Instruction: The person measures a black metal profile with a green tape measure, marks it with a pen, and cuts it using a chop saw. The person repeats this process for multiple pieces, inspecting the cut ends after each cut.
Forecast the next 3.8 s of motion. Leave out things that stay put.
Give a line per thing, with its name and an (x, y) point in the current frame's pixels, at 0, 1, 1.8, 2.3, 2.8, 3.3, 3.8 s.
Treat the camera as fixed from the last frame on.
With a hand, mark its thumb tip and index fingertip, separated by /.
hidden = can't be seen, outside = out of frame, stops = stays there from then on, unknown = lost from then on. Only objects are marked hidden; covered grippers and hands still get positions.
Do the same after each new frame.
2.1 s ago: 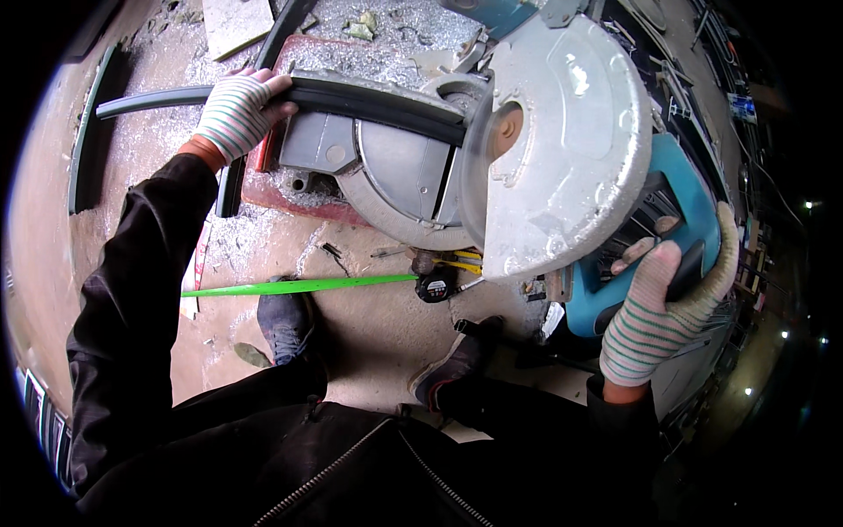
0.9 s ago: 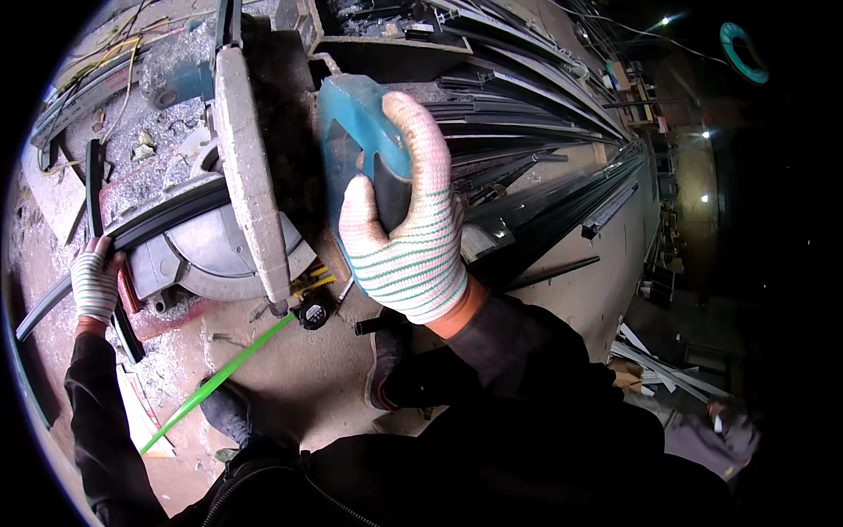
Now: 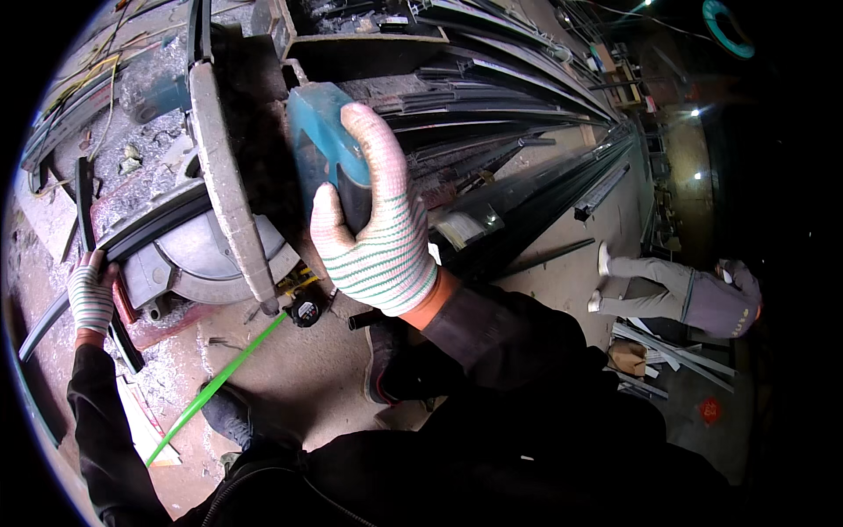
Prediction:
black metal profile: (109, 253) (106, 246) (108, 247) (107, 246) (107, 247) (106, 258) (83, 359)
teal and silver chop saw: (253, 175) (254, 177) (251, 184) (249, 189) (252, 196) (262, 172) (233, 63)
left hand: (111, 267)/(102, 253) (101, 262)/(95, 246) (102, 263)/(96, 248) (100, 263)/(96, 247) (98, 265)/(92, 248) (112, 273)/(103, 254) (88, 370)/(83, 352)
right hand: (327, 198)/(363, 113) (328, 225)/(370, 142) (328, 236)/(363, 164) (328, 245)/(366, 174) (328, 253)/(362, 195) (335, 117)/(370, 31) outside

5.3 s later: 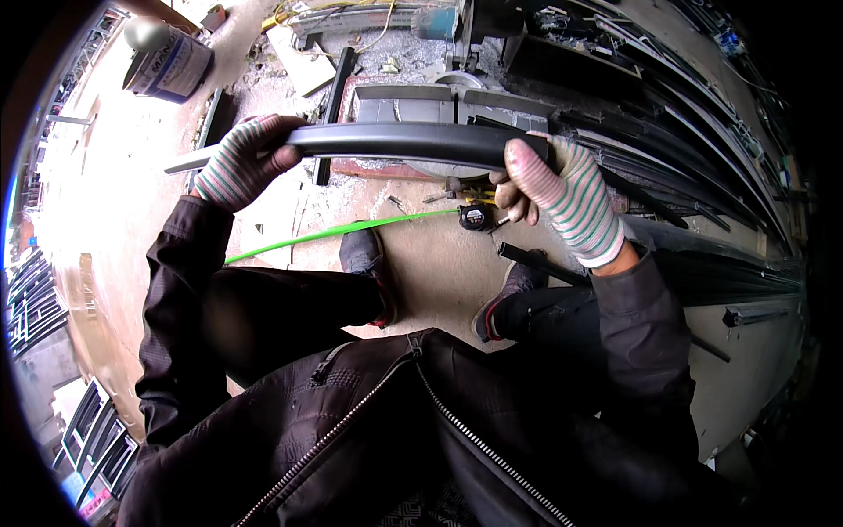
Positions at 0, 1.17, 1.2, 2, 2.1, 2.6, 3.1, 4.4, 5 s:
black metal profile: (336, 140) (303, 111) (298, 113) (202, 160) (197, 161) (200, 145) (172, 152) (156, 141) (186, 144)
green tape measure: (476, 216) (476, 216) (476, 216) (469, 219) (470, 219) (474, 236) (508, 217) (442, 198) (433, 201)
left hand: (301, 156)/(307, 126) (199, 102)/(239, 112) (201, 100)/(241, 108) (158, 124)/(168, 125) (157, 125)/(169, 126) (151, 122)/(165, 125) (131, 149)/(156, 134) (138, 142)/(170, 125) (124, 151)/(158, 116)
right hand: (508, 145)/(503, 174) (455, 126)/(433, 168) (451, 125)/(428, 170) (465, 233)/(471, 200) (467, 236)/(470, 204) (474, 246)/(473, 225) (501, 232)/(496, 210) (423, 208)/(420, 180) (423, 212)/(414, 162)

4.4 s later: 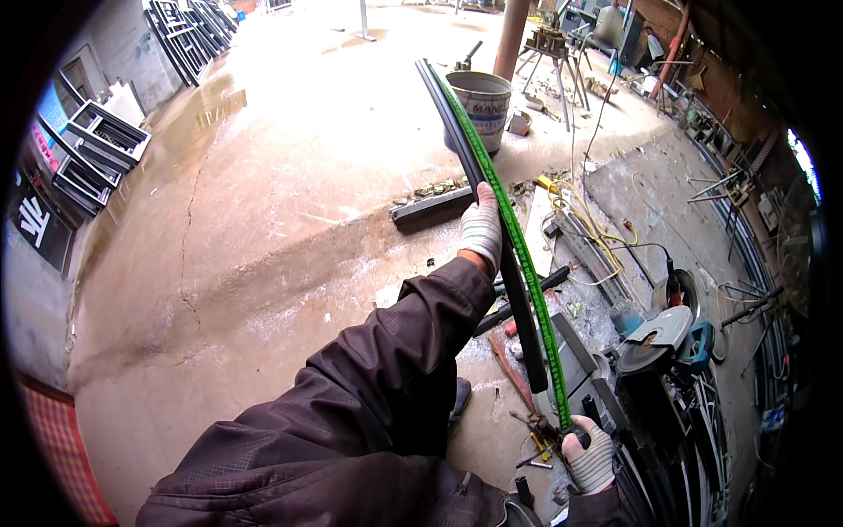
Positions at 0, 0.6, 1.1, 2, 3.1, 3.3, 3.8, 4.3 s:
black metal profile: (486, 200) (492, 231) (488, 226) (488, 229) (483, 220) stops
green tape measure: (574, 441) (584, 444) (584, 446) (598, 446) (620, 430) stops
left hand: (481, 180)/(503, 208) (470, 168)/(505, 190) (473, 155)/(496, 177) (458, 148)/(484, 169) (438, 150)/(470, 165) (435, 151)/(468, 166) stops
right hand: (566, 440)/(570, 422) (575, 446)/(594, 421) (576, 448)/(602, 418) (596, 447)/(615, 406) (623, 434)/(639, 388) stops

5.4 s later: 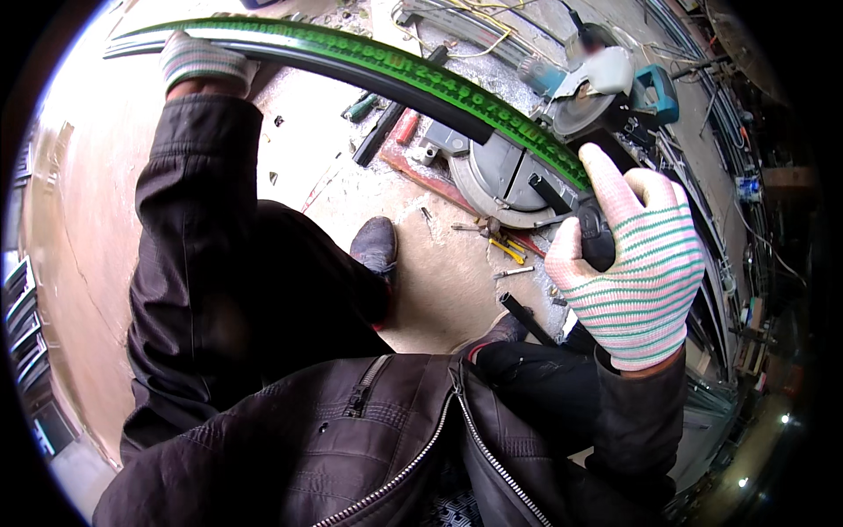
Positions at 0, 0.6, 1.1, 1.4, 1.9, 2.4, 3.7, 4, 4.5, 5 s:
black metal profile: (263, 54) (263, 57) (252, 57) (259, 45) outside outside (647, 182) (646, 191) stops
green tape measure: (595, 233) (626, 245) (606, 230) (566, 229) (484, 289) (471, 292) (490, 310) stops
left hand: (239, 29)/(221, 35) (242, 36)/(233, 36) (177, 13)/(200, 4) (181, 8)/(233, 5) outside outside (489, 136)/(506, 107) (480, 134)/(502, 100) (480, 130)/(503, 96) (481, 131)/(496, 103)
right hand: (595, 230)/(598, 153) (585, 225)/(594, 154) (560, 220)/(569, 167) (523, 223)/(534, 187) (472, 291)/(479, 272) (457, 293)/(468, 276) (721, 232)/(718, 202) (722, 254)/(719, 202) (717, 261)/(719, 215) (778, 390)/(793, 282)

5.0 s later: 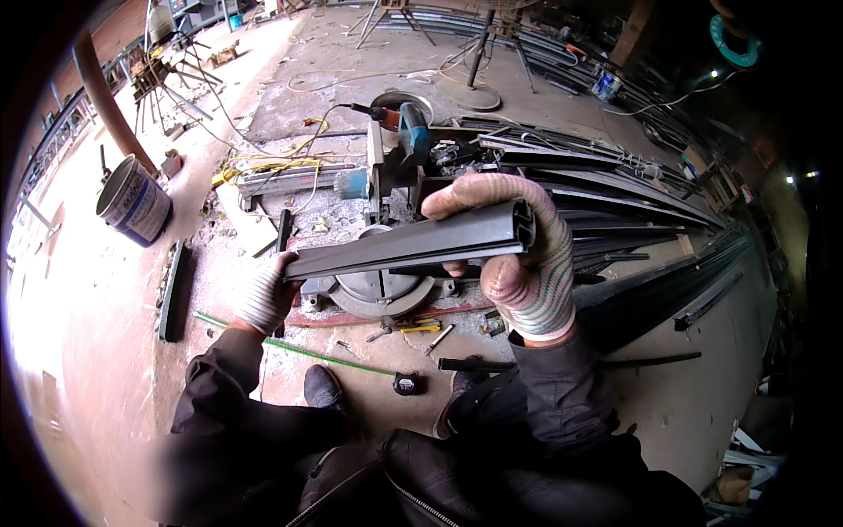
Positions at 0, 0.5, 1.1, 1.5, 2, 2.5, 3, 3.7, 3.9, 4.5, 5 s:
black metal profile: (369, 254) (379, 258) (381, 258) (383, 259) (377, 261) (361, 266) (372, 260) (241, 194) (244, 240) (236, 251) (233, 252)
left hand: (301, 280)/(295, 257) (295, 276)/(289, 254) (282, 271)/(278, 246) (282, 271)/(278, 246) (279, 271)/(277, 246) (288, 274)/(282, 249) (285, 271)/(278, 246) (267, 243)/(267, 233) (215, 219)/(238, 220) (184, 235)/(205, 228) (188, 236)/(214, 223)
right hand: (503, 282)/(468, 183) (510, 311)/(479, 227) (528, 306)/(498, 242) (529, 316)/(501, 238) (512, 331)/(483, 241) (472, 347)/(449, 257) (508, 338)/(479, 243) (427, 204)/(418, 167) (413, 260)/(415, 247) (402, 261)/(398, 255) (413, 279)/(412, 265)

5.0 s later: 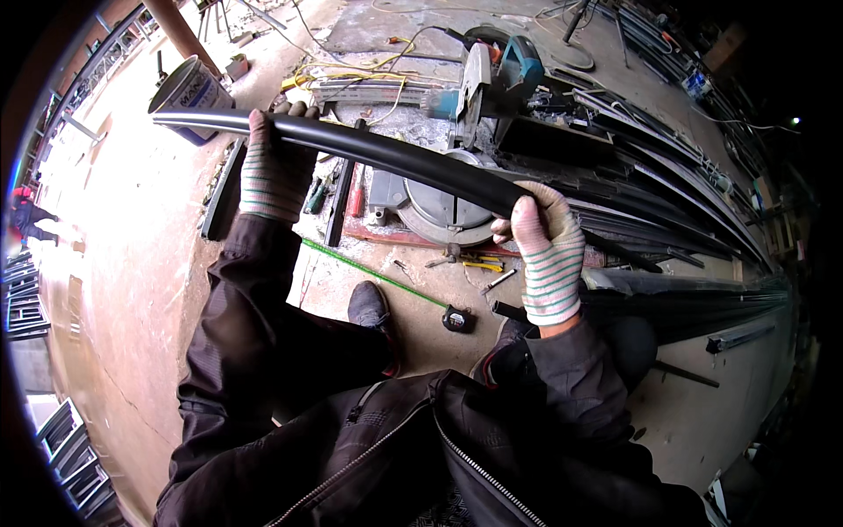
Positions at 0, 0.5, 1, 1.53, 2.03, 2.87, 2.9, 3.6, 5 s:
black metal profile: (323, 136) (326, 143) (326, 146) (298, 135) (454, 154) (429, 202) (428, 201) (426, 187) (421, 189)
left hand: (266, 118)/(299, 109) (263, 128)/(285, 126) (271, 127)/(301, 126) (264, 113)/(289, 117) (403, 200)/(395, 187) (329, 198)/(339, 183) (325, 195)/(335, 180) (300, 168)/(307, 143) (308, 204)/(315, 184)
right hand: (527, 204)/(524, 190) (458, 222)/(492, 152) (445, 222)/(486, 151) (498, 223)/(512, 186) (540, 134)/(538, 98) (536, 246)/(538, 194) (537, 247)/(538, 195) (551, 261)/(545, 205) (550, 201)/(530, 184)

